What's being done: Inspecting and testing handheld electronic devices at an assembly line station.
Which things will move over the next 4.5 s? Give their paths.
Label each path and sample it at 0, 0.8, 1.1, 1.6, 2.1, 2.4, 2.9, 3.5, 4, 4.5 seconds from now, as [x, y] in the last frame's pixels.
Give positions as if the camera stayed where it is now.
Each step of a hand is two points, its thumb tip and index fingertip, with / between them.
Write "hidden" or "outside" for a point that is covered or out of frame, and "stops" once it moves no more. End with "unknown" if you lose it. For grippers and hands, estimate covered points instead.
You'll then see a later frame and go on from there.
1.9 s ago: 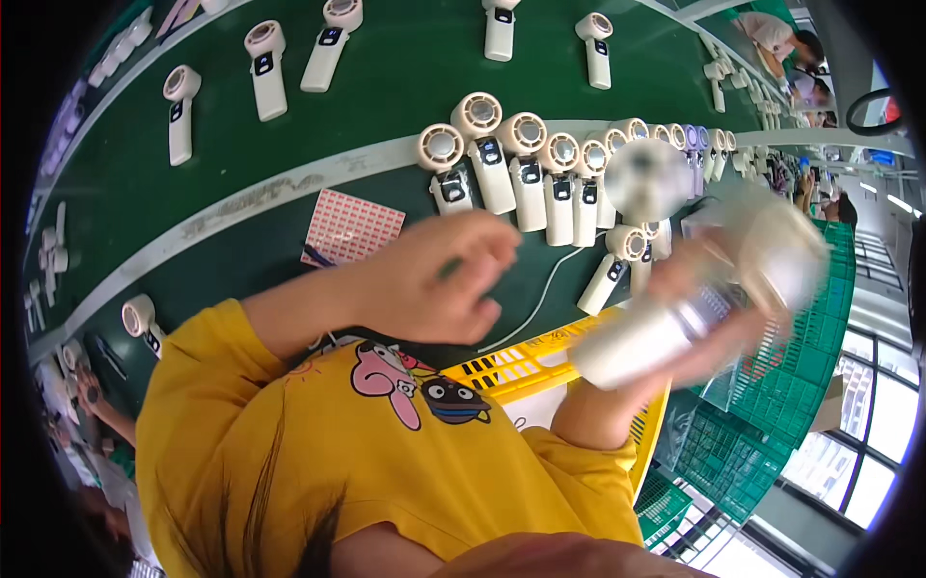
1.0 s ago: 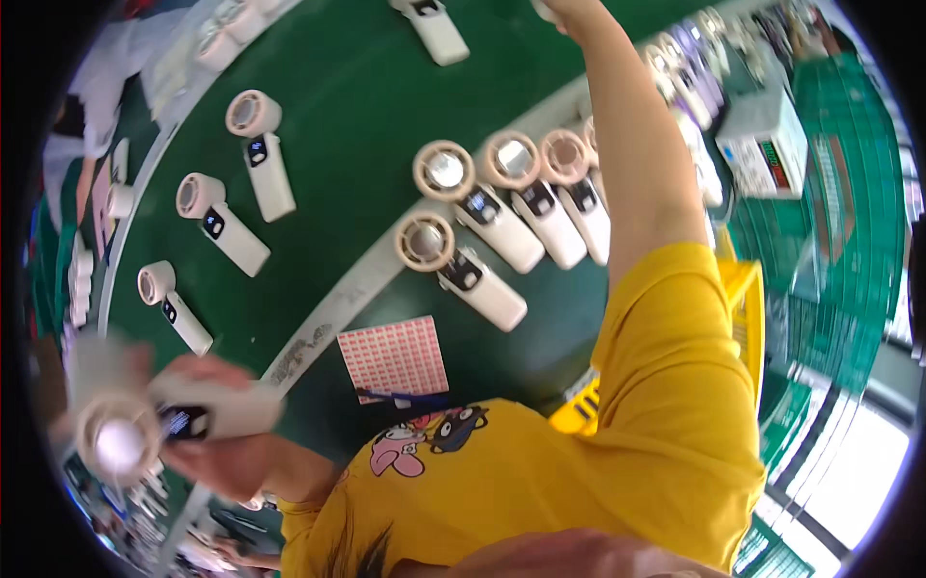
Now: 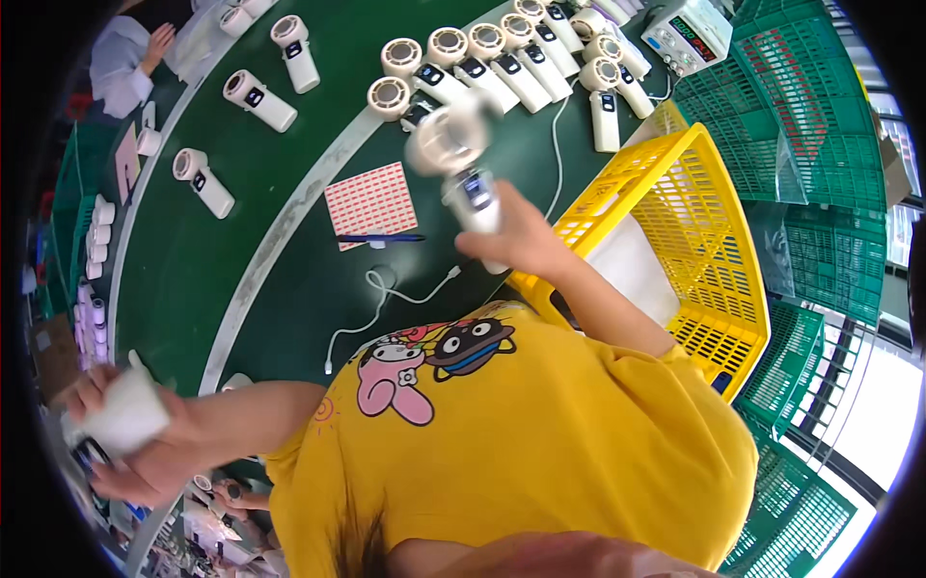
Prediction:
cream handheld fan: [109, 429] [424, 262] [873, 265] [874, 265] [426, 145] [428, 133] [489, 156] [448, 282] stops
cream handheld fan: [469, 188] [374, 230] stops
cream handheld fan: [258, 100] [258, 100] [258, 100] [258, 100] [258, 100] [258, 100] [258, 100] [258, 100] [313, 14] [172, 190]
cream handheld fan: [295, 52] [295, 52] [295, 52] [295, 52] [295, 52] [295, 52] [295, 52] [295, 52] outside [239, 123]
left hand: [162, 533]/[138, 486] [481, 256]/[502, 228] [409, 242]/[420, 220] [385, 242]/[388, 223] [510, 253]/[526, 221] [492, 207]/[487, 186] [454, 234]/[455, 204] [353, 17]/[340, 39] [351, 44]/[331, 50] [220, 113]/[220, 84]
right hand: [464, 243]/[476, 201] [605, 109]/[476, 77] unknown

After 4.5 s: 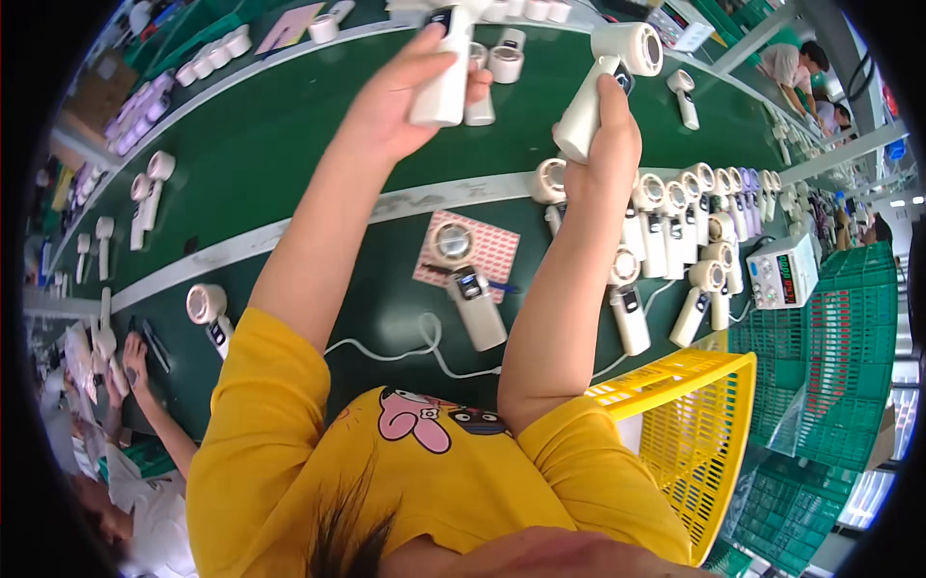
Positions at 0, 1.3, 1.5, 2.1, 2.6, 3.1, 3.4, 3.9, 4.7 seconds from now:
cream handheld fan: [446, 51] [229, 437] [232, 437] [237, 411] [233, 425] [233, 423] [233, 421] [237, 411] [249, 382]
cream handheld fan: [605, 87] [289, 363] [289, 363] [297, 349] [296, 356] [295, 355] [296, 351] [299, 347] [305, 339]
left hand: [458, 58]/[471, 37] [291, 373]/[279, 323] [290, 378]/[277, 328] [281, 382]/[271, 334] [276, 383]/[273, 335] unknown
right hand: [602, 85]/[585, 88] [323, 329]/[311, 298] [320, 337]/[306, 300] [319, 349]/[302, 310] [316, 352]/[299, 315] [318, 348]/[308, 304] stops

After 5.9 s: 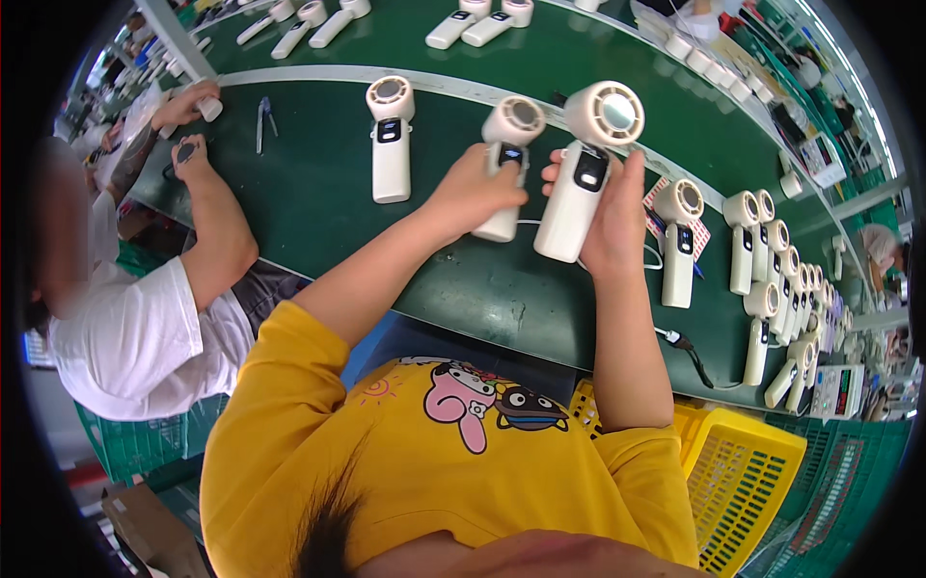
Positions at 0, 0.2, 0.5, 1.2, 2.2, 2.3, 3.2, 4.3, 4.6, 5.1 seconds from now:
cream handheld fan: [679, 241] [679, 241] [679, 241] [681, 242] [565, 169] [554, 160] hidden [554, 153] stops
cream handheld fan: [506, 163] [527, 152] [541, 157] [580, 173] stops
cream handheld fan: [586, 169] [592, 166] [528, 159] [285, 150] stops
cream handheld fan: [389, 136] [389, 136] [389, 136] [396, 138] [535, 164] stops
white charging cable: [650, 257] [650, 257] [650, 257] [650, 257] [650, 257] [650, 257] [573, 292] [585, 234] [585, 235] [542, 275]
left hand: [516, 185]/[511, 167] [517, 160]/[502, 148] [527, 228]/[520, 237] [374, 132]/[351, 141] [558, 215]/[566, 194] [549, 201]/[561, 167] unknown
right hand: [637, 152]/[574, 140] [635, 150]/[578, 141] [557, 170]/[520, 159] [668, 243]/[680, 241] [593, 196]/[572, 178] [580, 204]/[558, 187] [548, 243]/[548, 250] [561, 268]/[558, 262] [559, 268]/[556, 260] [554, 282]/[550, 271]

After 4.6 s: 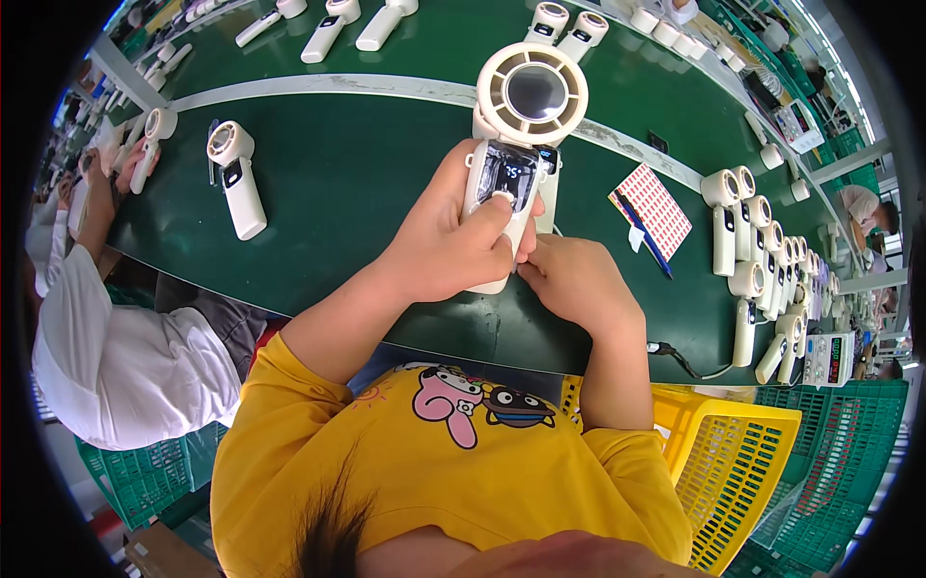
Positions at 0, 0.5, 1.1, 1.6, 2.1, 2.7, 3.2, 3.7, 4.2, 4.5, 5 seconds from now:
cream handheld fan: [509, 172] [519, 179] [446, 168] [448, 117] stops
cream handheld fan: [544, 29] [544, 29] [544, 29] [544, 29] [544, 29] [638, 14] [470, 110] [473, 130] [480, 148] [491, 151] [502, 157]
cream handheld fan: [582, 38] [582, 38] [582, 38] [582, 38] [628, 62] [677, 49] [558, 115] [590, 186] [582, 183] [591, 179] [590, 170]
white charging cable: [557, 233] [515, 279] [600, 286] [630, 291] stops
left hand: [498, 228]/[519, 153] [504, 222]/[519, 156] [442, 151]/[434, 158] [407, 104]/[408, 130] [412, 110]/[418, 136] [408, 107]/[411, 112] [514, 167]/[516, 121] [479, 179]/[501, 123] [475, 202]/[508, 124] [481, 208]/[511, 122] [490, 203]/[512, 124]
right hand: [532, 269]/[528, 261] [529, 284]/[524, 272] [596, 173]/[589, 180] [621, 97]/[622, 99] [600, 79]/[612, 85] [620, 81]/[650, 86] [511, 193]/[528, 146] [536, 212]/[559, 140] [561, 194]/[555, 148] [569, 194]/[564, 145] [571, 186]/[572, 138]

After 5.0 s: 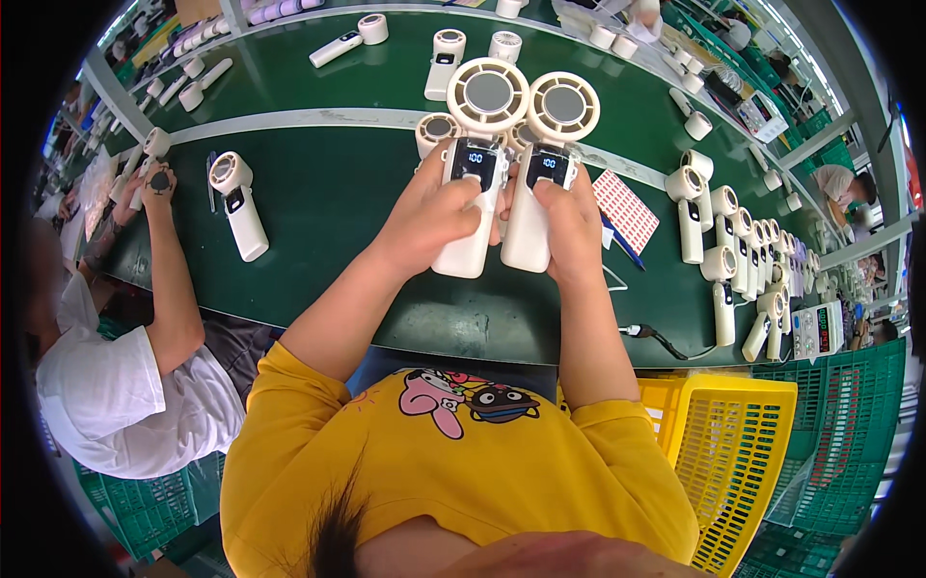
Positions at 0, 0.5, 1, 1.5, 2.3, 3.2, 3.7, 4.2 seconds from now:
cream handheld fan: [475, 166] [283, 193] [256, 213] stops
cream handheld fan: [546, 169] [339, 187] [310, 165] stops
cream handheld fan: hidden [714, 197] [690, 179] [698, 181] [674, 194] [691, 231] stops
cream handheld fan: [505, 49] [505, 49] [505, 49] [505, 49] [505, 49] [505, 49] [505, 49] [601, 99]
left hand: [469, 209]/[483, 142] [290, 195]/[277, 188] [336, 198]/[340, 182] [323, 209]/[325, 194] [674, 197]/[654, 180] [693, 245]/[686, 224] [361, 186]/[361, 175] [391, 200]/[395, 194]
right hand: [537, 190]/[535, 150] [319, 184]/[332, 180] [689, 147]/[687, 154] [682, 191]/[689, 199] [713, 226]/[707, 232] [718, 293]/[724, 297] [681, 243]/[685, 254] [582, 109]/[587, 103]

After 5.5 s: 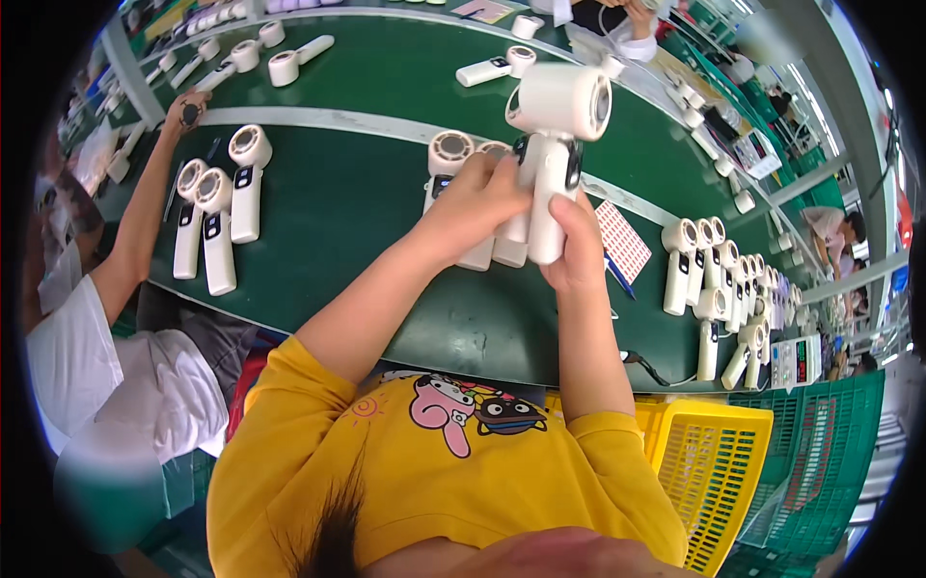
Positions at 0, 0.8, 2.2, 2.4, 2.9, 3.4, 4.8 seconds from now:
cream handheld fan: [524, 159] [471, 130] [497, 190] [497, 190] [498, 191] [502, 192] hidden
cream handheld fan: [557, 162] [616, 208] [575, 205] stops
left hand: [532, 191]/[523, 186] [482, 175]/[494, 149] [498, 236]/[511, 178] [496, 236]/[509, 179] stops
right hand: [556, 200]/[538, 167] [571, 215]/[576, 179] [554, 229]/[553, 187] [552, 229]/[553, 186] [554, 227]/[554, 185] [557, 227]/[555, 187] [561, 230]/[557, 193]

